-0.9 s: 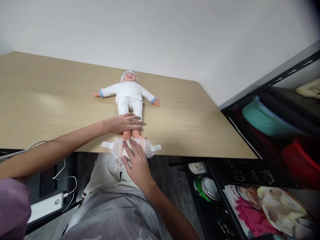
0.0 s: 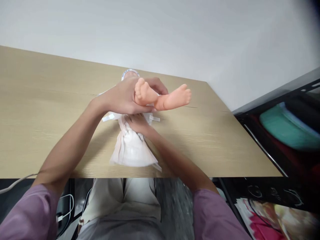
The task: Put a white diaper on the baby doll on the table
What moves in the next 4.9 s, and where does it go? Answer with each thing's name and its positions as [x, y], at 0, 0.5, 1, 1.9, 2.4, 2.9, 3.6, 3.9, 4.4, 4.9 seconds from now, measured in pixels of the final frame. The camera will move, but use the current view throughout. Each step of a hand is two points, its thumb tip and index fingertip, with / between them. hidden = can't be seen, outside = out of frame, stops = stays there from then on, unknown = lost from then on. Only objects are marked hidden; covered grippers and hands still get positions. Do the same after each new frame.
baby doll in white outfit: [138, 97] [134, 95] [135, 105] stops
white diaper: [133, 141] [134, 141] [136, 140] [131, 135] [136, 119] [135, 109] [135, 117] stops
left hand: [154, 111]/[164, 98] [151, 112]/[163, 104] [130, 138]/[139, 132] [121, 151]/[122, 137] [123, 108]/[122, 109] [130, 92]/[122, 99] [151, 114]/[149, 108] [151, 122]/[150, 109] [148, 121]/[150, 100] [137, 105]/[138, 91]

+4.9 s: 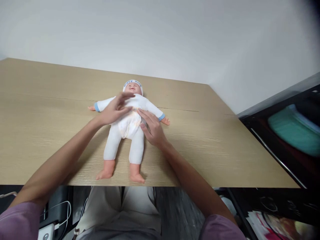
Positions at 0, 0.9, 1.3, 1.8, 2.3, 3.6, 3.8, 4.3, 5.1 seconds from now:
left hand: [132, 110]/[133, 97] [109, 114]/[105, 115] [106, 114]/[99, 118] [118, 103]/[116, 106] [117, 108]/[114, 107] [126, 133]/[121, 134] [126, 132]/[119, 131] [125, 133]/[117, 125] [123, 127]/[123, 126]
right hand: [142, 124]/[137, 111] [132, 117]/[126, 111] [113, 116]/[113, 105] [118, 109]/[115, 99] [123, 108]/[117, 100] [130, 135]/[131, 136] [131, 134]/[134, 130] [135, 131]/[139, 133] [131, 132]/[135, 135]

